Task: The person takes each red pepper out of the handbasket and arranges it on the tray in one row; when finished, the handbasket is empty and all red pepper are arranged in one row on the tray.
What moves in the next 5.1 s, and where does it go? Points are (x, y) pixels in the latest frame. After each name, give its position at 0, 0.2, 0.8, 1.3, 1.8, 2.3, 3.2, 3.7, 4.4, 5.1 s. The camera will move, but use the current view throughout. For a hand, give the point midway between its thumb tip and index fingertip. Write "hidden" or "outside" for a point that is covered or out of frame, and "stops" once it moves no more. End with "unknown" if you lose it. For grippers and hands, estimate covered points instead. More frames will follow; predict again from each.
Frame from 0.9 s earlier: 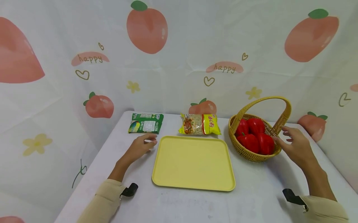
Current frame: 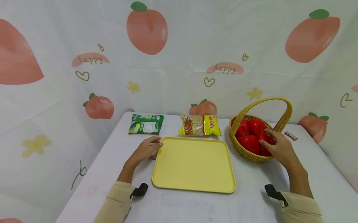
red bell pepper: (266, 144) (266, 144) (266, 144) (266, 145) (269, 143) (272, 136) (235, 137) (210, 139) (188, 139) (175, 140)
right hand: (262, 136) (262, 137) (263, 139) (264, 140) (269, 136) (276, 131) (239, 135) (212, 138) (189, 137) (177, 140)

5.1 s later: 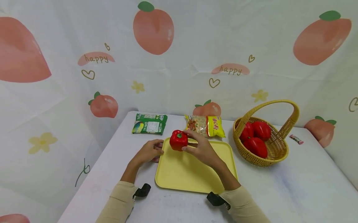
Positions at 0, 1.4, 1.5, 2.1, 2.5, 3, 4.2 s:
right hand: (180, 140) (177, 144) (177, 143) (194, 137) (211, 133) (235, 131) (252, 136)

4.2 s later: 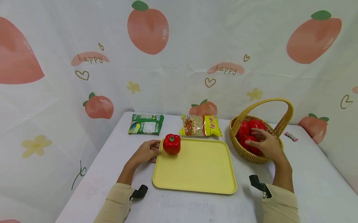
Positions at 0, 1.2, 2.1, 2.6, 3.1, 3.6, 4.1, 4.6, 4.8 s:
red bell pepper: (252, 146) (252, 145) (256, 135) (251, 133) (230, 131) (210, 134) (198, 138) (193, 142) (193, 143)
right hand: (249, 135) (249, 138) (258, 130) (255, 127) (233, 128) (212, 133) (200, 138) (194, 141) (193, 142)

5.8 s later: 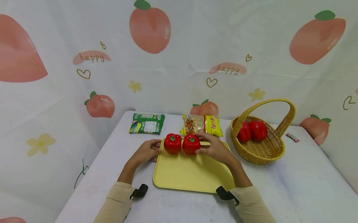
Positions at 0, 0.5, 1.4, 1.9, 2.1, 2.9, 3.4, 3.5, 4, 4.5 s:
right hand: (194, 143) (192, 144) (204, 137) (228, 136) (239, 135) (257, 122) (256, 122) (255, 123) (254, 127) (255, 130)

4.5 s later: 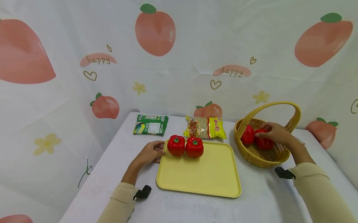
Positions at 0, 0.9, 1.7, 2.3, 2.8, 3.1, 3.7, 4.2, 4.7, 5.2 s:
red bell pepper: (264, 139) (268, 139) (262, 140) (234, 143) (218, 144) (215, 145) (213, 147) stops
right hand: (259, 133) (265, 133) (266, 138) (238, 144) (221, 144) (218, 144) (215, 147) stops

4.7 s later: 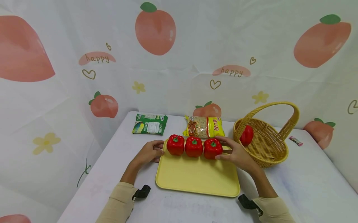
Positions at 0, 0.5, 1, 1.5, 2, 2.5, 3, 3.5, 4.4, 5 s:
right hand: (214, 147) (213, 147) (215, 146) (232, 144) (253, 136) (260, 123) (254, 123) (247, 126) (245, 129) (252, 129)

